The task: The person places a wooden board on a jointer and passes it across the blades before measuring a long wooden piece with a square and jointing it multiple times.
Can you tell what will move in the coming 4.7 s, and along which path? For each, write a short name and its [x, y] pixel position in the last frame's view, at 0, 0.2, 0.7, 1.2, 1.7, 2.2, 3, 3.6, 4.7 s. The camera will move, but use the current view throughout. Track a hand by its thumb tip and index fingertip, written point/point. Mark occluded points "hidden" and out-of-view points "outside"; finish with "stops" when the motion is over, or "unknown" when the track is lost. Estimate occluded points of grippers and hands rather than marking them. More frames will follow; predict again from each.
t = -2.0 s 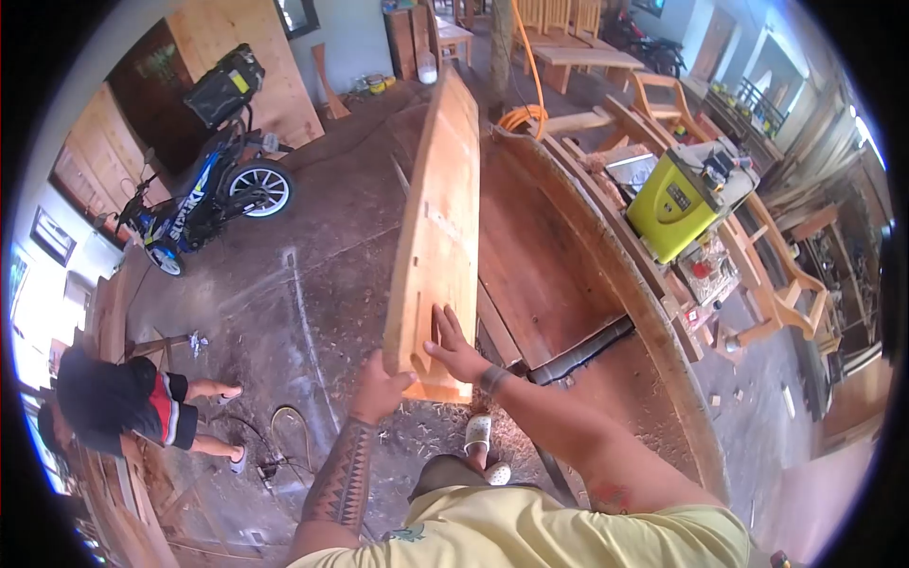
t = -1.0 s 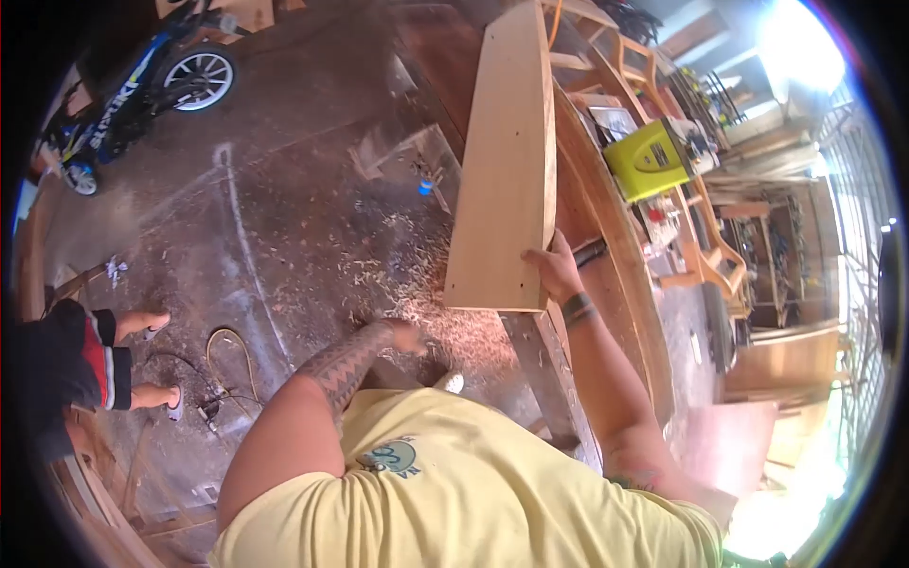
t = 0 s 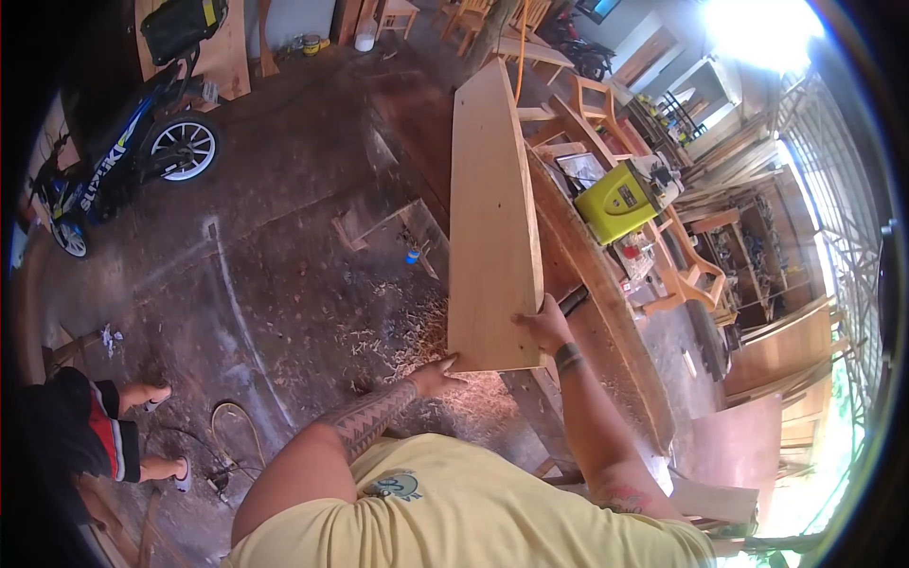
long pale wooden board: [493, 220] [496, 221] [493, 269] [502, 308] [519, 362] [460, 364] [393, 320] [401, 350] [595, 458]
left hand: [464, 387]/[453, 352] [466, 399]/[457, 362] [454, 400]/[447, 414] [445, 433]/[459, 434] [441, 464]/[450, 461] [344, 468]/[350, 465] [269, 499]/[246, 474] [268, 565]/[235, 561] [401, 471]/[396, 445]
right hand: [515, 318]/[526, 299] [516, 328]/[529, 306] [519, 429]/[538, 402] [516, 446]/[526, 417] [534, 483]/[539, 457] [458, 515]/[459, 486] [366, 508]/[361, 494] [466, 255]/[446, 244] [653, 450]/[647, 441]

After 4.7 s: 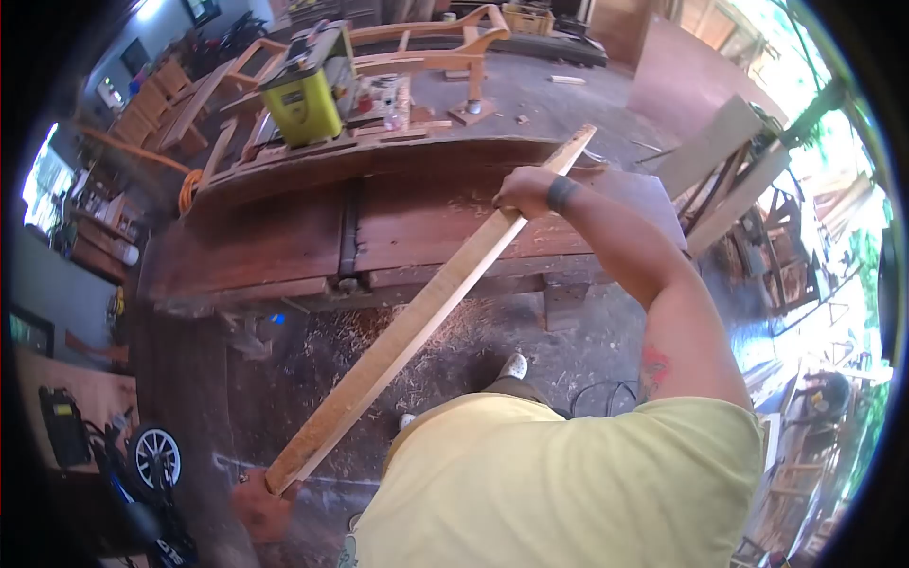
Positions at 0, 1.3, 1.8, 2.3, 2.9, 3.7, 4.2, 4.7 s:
long pale wooden board: [426, 312] [575, 172] [595, 188] [600, 188] [679, 180] [686, 167] [672, 163] [674, 155]
left hand: [299, 491]/[268, 483] [453, 174]/[442, 152] [570, 248]/[542, 219] [677, 302]/[659, 297] [720, 200]/[700, 204] [707, 180]/[698, 191] [689, 184]/[679, 200] [691, 179]/[680, 196]
right hand: [522, 207]/[507, 208] [675, 186]/[664, 173] [704, 193]/[698, 177] [720, 199]/[715, 185] [736, 201]/[718, 180] [720, 195]/[708, 176] [710, 192]/[695, 174] [707, 192]/[689, 171]

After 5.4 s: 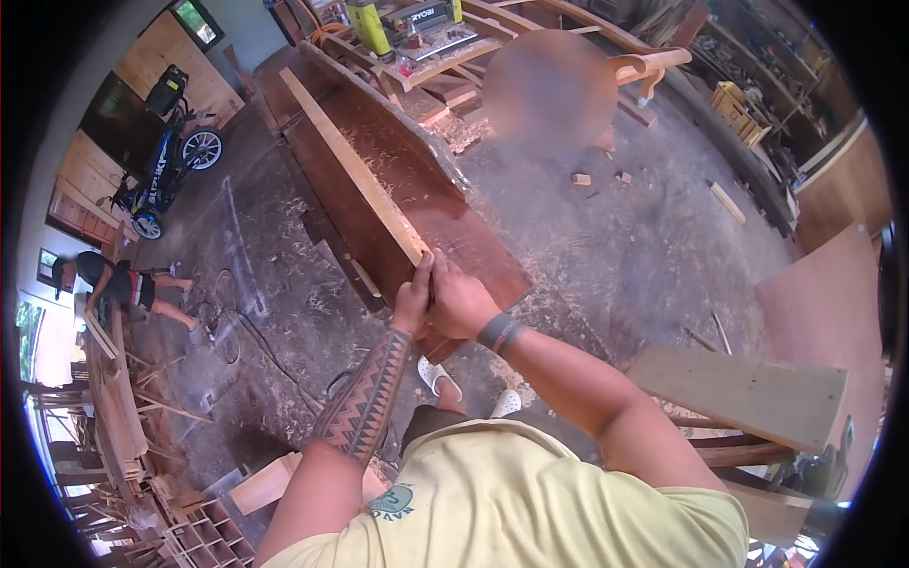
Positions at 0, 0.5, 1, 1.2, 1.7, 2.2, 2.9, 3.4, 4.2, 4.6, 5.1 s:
long pale wooden board: [362, 177] [353, 175] [341, 172] [339, 168] [334, 163] [331, 155] [319, 145] [309, 135] [295, 124] stops
left hand: [416, 256]/[440, 279] [422, 251]/[440, 277] [415, 237]/[435, 264] [414, 235]/[432, 260] [405, 222]/[426, 244] [400, 215]/[409, 233] [379, 188]/[394, 211] [366, 173]/[383, 193] [353, 153]/[367, 171] [335, 143]/[352, 159] [336, 181]/[338, 180]
right hand: [434, 300]/[444, 250] [430, 295]/[438, 243] [421, 288]/[427, 238] [421, 278]/[425, 231] [411, 272]/[417, 221] [401, 260]/[404, 213] [378, 239]/[382, 193] [370, 208]/[372, 176] [351, 184]/[354, 163] [344, 167]/[345, 149] [332, 146]/[336, 128]

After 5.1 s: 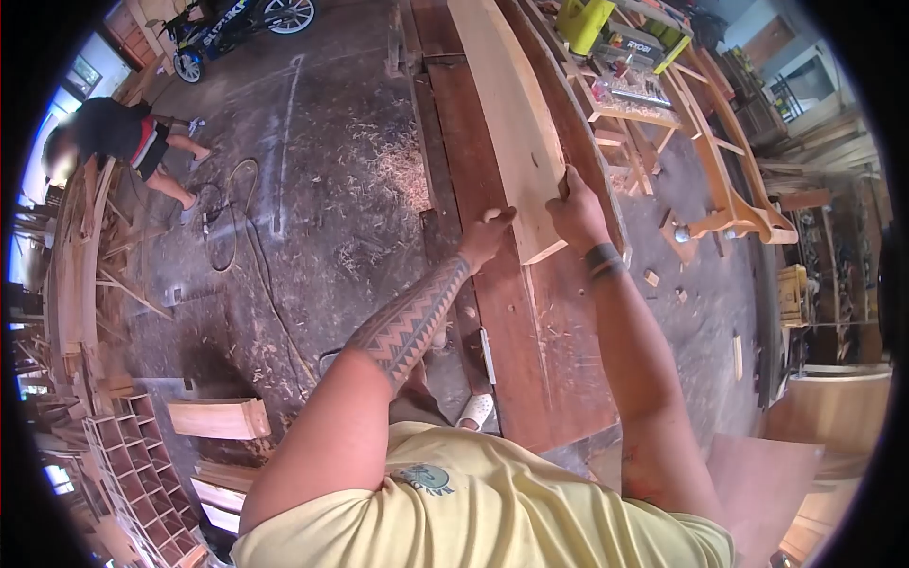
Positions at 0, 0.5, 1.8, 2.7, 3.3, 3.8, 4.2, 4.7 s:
long pale wooden board: [514, 111] [503, 74] [491, 45] [479, 34] [474, 28] [490, 13] stops
left hand: [515, 225]/[506, 212] [449, 194]/[423, 183] [462, 193]/[436, 203] [460, 197]/[435, 207] stops
right hand: [556, 199]/[565, 171] [543, 164]/[550, 140] [517, 92]/[523, 79] [504, 69]/[512, 65] [496, 55]/[503, 54] [491, 45]/[501, 43] stops

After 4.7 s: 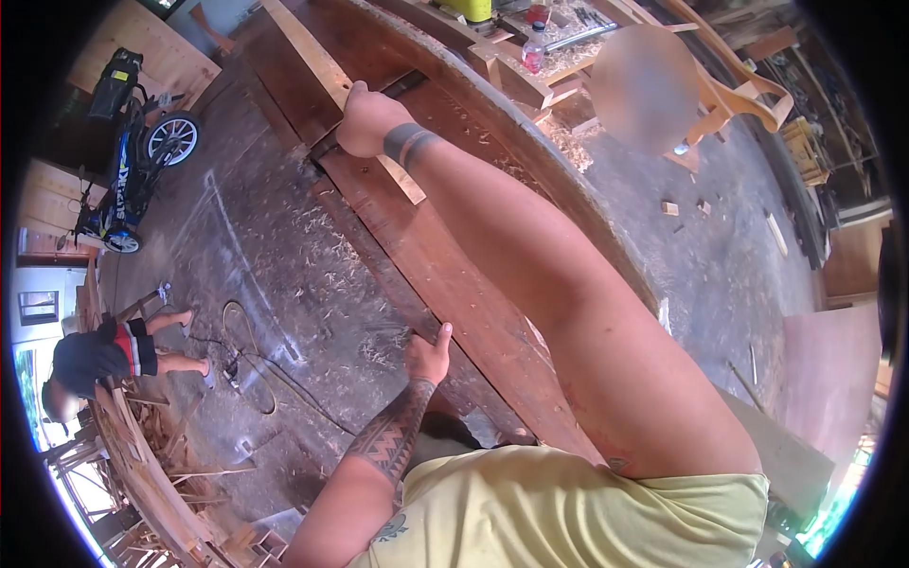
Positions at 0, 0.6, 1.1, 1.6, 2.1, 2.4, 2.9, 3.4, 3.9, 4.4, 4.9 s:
long pale wooden board: [332, 80] [330, 85] [327, 89] [329, 92] [331, 88] [335, 89] [332, 84] [303, 63] [295, 51] [241, 75] [216, 186]
left hand: [449, 325]/[430, 336] [451, 328]/[430, 335] [454, 331]/[432, 341] [457, 334]/[429, 344] [458, 337]/[428, 339] [458, 339]/[426, 334] [458, 338]/[421, 327] [458, 338]/[420, 328] [458, 337]/[419, 329] [459, 332]/[425, 329] [266, 382]/[294, 355]
right hand: [355, 124]/[367, 103] [345, 111]/[358, 87] [334, 97]/[338, 78] [333, 85]/[337, 77] [327, 70]/[333, 69] [328, 67]/[332, 65] [332, 56]/[329, 58] [308, 54]/[311, 48] [301, 45]/[308, 42] [291, 67]/[295, 62] [314, 264]/[311, 251]

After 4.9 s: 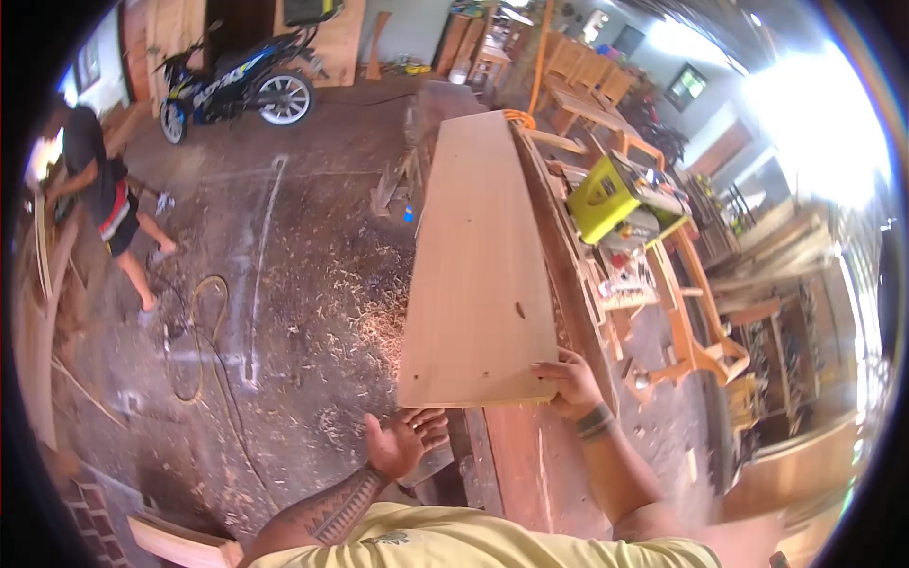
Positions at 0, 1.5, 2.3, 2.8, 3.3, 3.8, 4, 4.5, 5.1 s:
long pale wooden board: [480, 256] [393, 226] [369, 208] [376, 185] [375, 172] [383, 178] [387, 198] [418, 198] [451, 233]
try square with yellow handle: hidden [513, 548] [468, 167] [444, 124] [451, 114] [459, 123] [653, 237] hidden hidden
left hand: [391, 414]/[430, 407] [245, 319]/[241, 290] [265, 357]/[258, 315] [311, 355]/[309, 291] [328, 347]/[330, 257] [321, 335]/[319, 276] [276, 273]/[267, 237] [254, 220]/[241, 205] [313, 296]/[295, 272]
right hand: [535, 365]/[529, 355] [518, 560]/[517, 555] [489, 217]/[497, 210] [480, 152]/[476, 162] [500, 146]/[492, 157] [498, 156]/[501, 158] [661, 296]/[659, 305] outside outside/[517, 564]

